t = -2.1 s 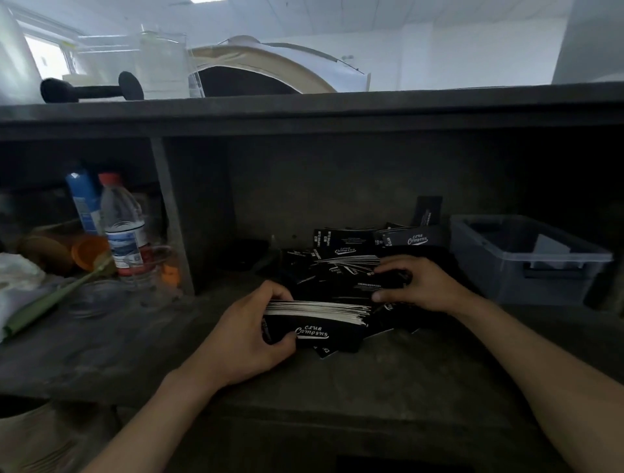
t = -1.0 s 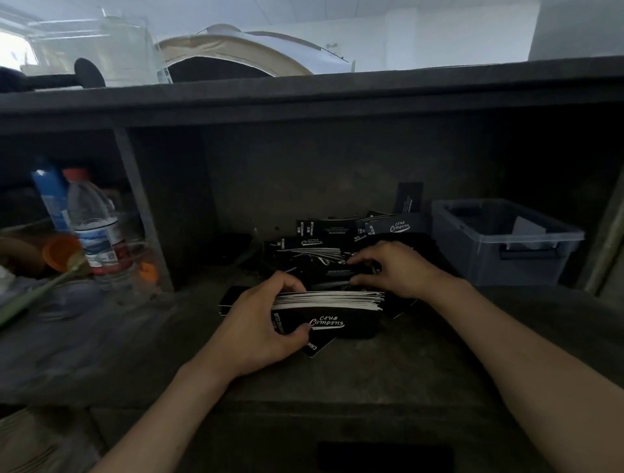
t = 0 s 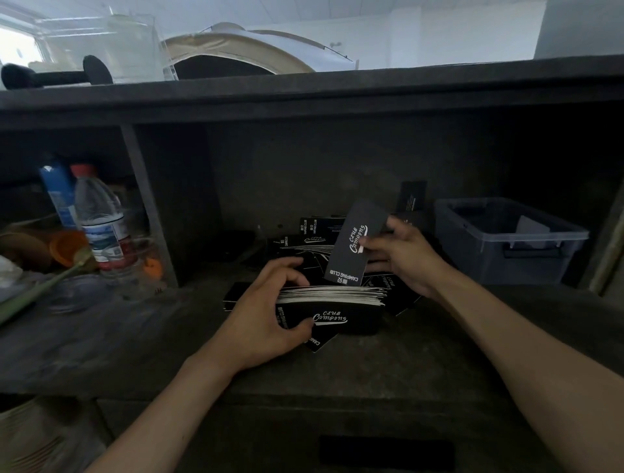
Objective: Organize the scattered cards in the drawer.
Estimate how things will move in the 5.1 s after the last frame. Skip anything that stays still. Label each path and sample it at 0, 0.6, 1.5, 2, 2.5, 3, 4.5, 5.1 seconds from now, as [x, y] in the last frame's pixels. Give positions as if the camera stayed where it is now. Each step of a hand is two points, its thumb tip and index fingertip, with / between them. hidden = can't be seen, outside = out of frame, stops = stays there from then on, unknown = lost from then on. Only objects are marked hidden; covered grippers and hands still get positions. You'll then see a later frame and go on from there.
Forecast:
black logo card: [356, 242] [344, 265] hidden hidden hidden hidden hidden hidden
black logo card: hidden hidden [361, 270] [370, 236] [343, 267] hidden hidden hidden
black logo card: hidden hidden hidden hidden hidden hidden [359, 269] [366, 249]
left hand: [314, 324]/[309, 286] [313, 323]/[305, 259] [311, 321]/[308, 290] [313, 321]/[315, 285] [311, 320]/[308, 275] [312, 320]/[323, 281] [309, 322]/[312, 274] [312, 321]/[317, 280]
right hand: [357, 245]/[357, 223] [358, 258]/[354, 242] [367, 285]/[355, 253] [372, 247]/[394, 187] [363, 262]/[351, 244] [370, 248]/[366, 239] [355, 264]/[364, 260] [384, 238]/[379, 237]

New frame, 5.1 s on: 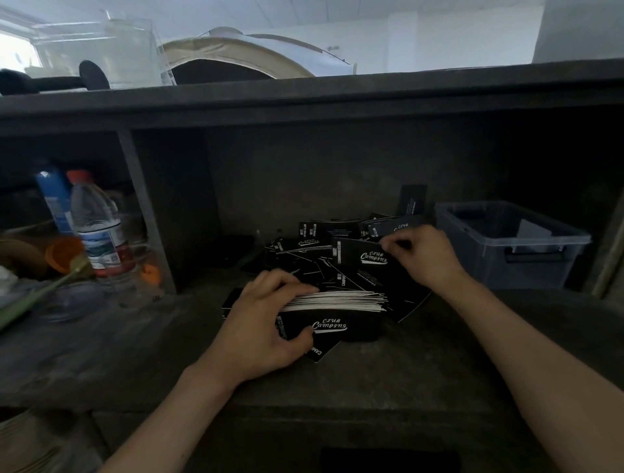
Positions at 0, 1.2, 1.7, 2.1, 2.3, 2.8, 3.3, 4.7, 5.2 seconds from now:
black logo card: hidden hidden [369, 278] [351, 262] [334, 284] hidden hidden hidden hidden
black logo card: hidden hidden hidden hidden hidden [376, 283] [338, 289] hidden hidden
black logo card: hidden hidden hidden hidden hidden hidden hidden [381, 282] [433, 248]
left hand: [313, 329]/[318, 287] [311, 320]/[319, 287] [312, 324]/[318, 284] [312, 324]/[318, 290] [313, 322]/[315, 282] [312, 323]/[306, 294] [314, 324]/[310, 267] [315, 335]/[313, 276] [312, 331]/[319, 286]
right hand: [385, 243]/[380, 242] [370, 275]/[369, 267] [367, 282]/[367, 264] [363, 274]/[359, 256] [347, 278]/[342, 288] [383, 296]/[378, 271] [351, 286]/[343, 278] [382, 285]/[379, 287] [455, 240]/[459, 241]

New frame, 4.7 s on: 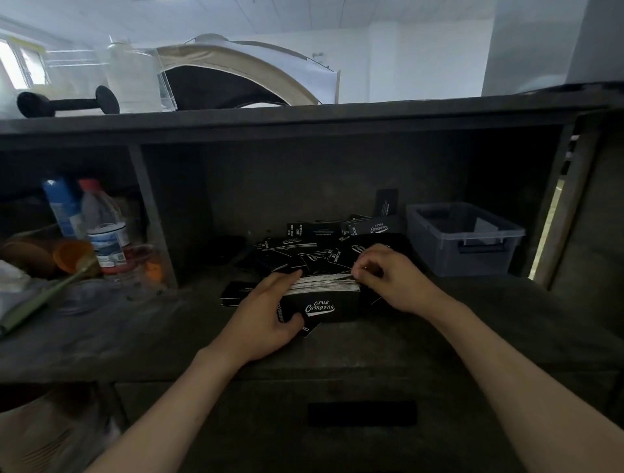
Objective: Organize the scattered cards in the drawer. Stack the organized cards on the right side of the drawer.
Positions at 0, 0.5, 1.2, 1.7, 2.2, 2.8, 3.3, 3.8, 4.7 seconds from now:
stack of black cards: [320, 298] [320, 299] [321, 301] [320, 300] [491, 290] [487, 286] stops
black logo card: [355, 270] [396, 241] [326, 280] hidden hidden hidden hidden hidden hidden
black logo card: hidden hidden hidden hidden hidden hidden [344, 261] [343, 268] [320, 276]
left hand: [301, 315]/[299, 267] [299, 311]/[304, 275] [301, 312]/[293, 256] [298, 308]/[306, 275] [464, 284]/[468, 280] [394, 265]/[392, 258] [312, 300]/[302, 265] [307, 249]/[296, 236] [288, 296]/[287, 273]
right hand: [356, 272]/[353, 274] [412, 234]/[416, 235] [356, 274]/[337, 279] [325, 304]/[322, 277] [497, 271]/[508, 260] [483, 258]/[489, 246] [338, 265]/[350, 250] [342, 279]/[344, 254] [339, 276]/[331, 265]

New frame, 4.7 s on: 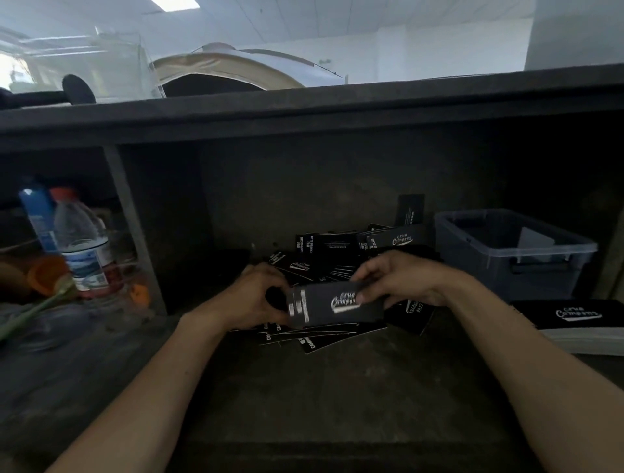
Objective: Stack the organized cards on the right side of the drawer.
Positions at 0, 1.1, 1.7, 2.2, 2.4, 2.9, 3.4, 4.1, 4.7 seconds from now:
stack of black cards: hidden [273, 304] [299, 331] [296, 323] [294, 323] [331, 323] [321, 326] [325, 323] [328, 331]
black logo card: hidden hidden hidden [298, 265] [311, 267] [337, 282] hidden hidden hidden
left hand: [297, 328]/[296, 297] [256, 305]/[262, 312] [277, 337]/[295, 308] [273, 329]/[284, 310] [270, 329]/[279, 316] [307, 323]/[318, 312] [302, 329]/[307, 304] [295, 316]/[317, 300] [306, 325]/[319, 305]
right hand: [361, 304]/[350, 289] [332, 275]/[332, 278] [341, 292]/[339, 282] [294, 262]/[302, 245] [313, 281]/[312, 257] [353, 294]/[344, 265] [343, 299]/[339, 299] [361, 299]/[359, 288] [362, 274]/[367, 260]

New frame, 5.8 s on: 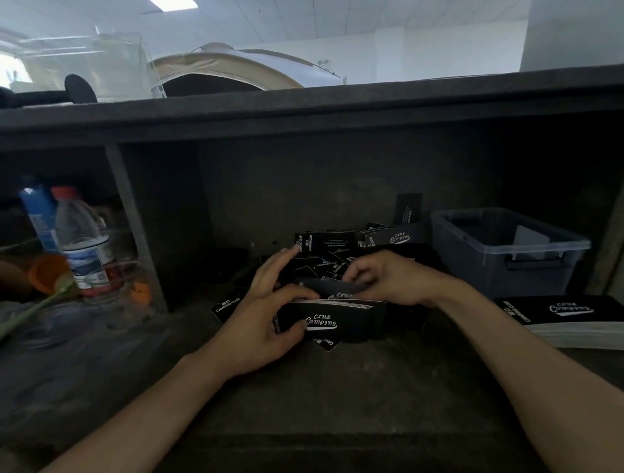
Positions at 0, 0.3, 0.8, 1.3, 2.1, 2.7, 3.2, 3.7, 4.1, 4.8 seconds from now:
right hand: [348, 303]/[342, 290] [350, 283]/[344, 290] [376, 292]/[369, 267] [369, 284]/[377, 240] [377, 272]/[375, 253] [370, 270]/[370, 260] [371, 278]/[366, 269] [332, 263]/[369, 264] [362, 244]/[361, 235] [400, 285]/[406, 270]

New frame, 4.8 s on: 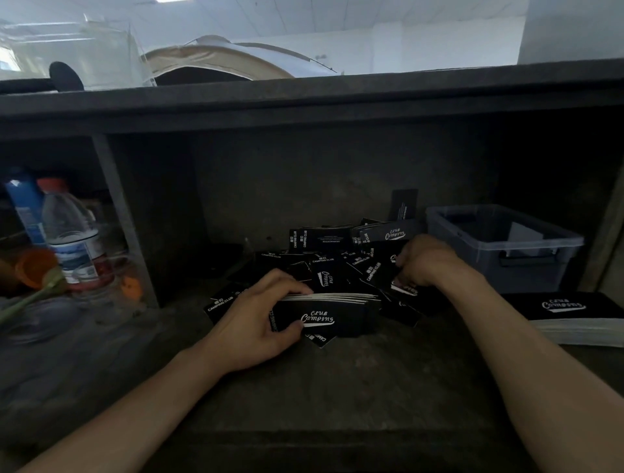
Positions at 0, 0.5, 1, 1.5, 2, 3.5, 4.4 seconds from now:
stack of black cards: [323, 316] [323, 316] [323, 316] [323, 316] [322, 316] [308, 317] [308, 317]
black logo card: hidden hidden [377, 271] [362, 259] hidden hidden hidden
left hand: [303, 322]/[312, 291] [303, 323]/[313, 283] [303, 321]/[313, 289] [304, 323]/[311, 289] [304, 321]/[312, 289] [285, 319]/[291, 299] [287, 320]/[300, 293]
right hand: [394, 281]/[400, 267] [360, 247]/[354, 258] [381, 270]/[382, 256] [363, 247]/[363, 241] [378, 285]/[391, 275] [370, 261]/[371, 253] [364, 267]/[368, 260]

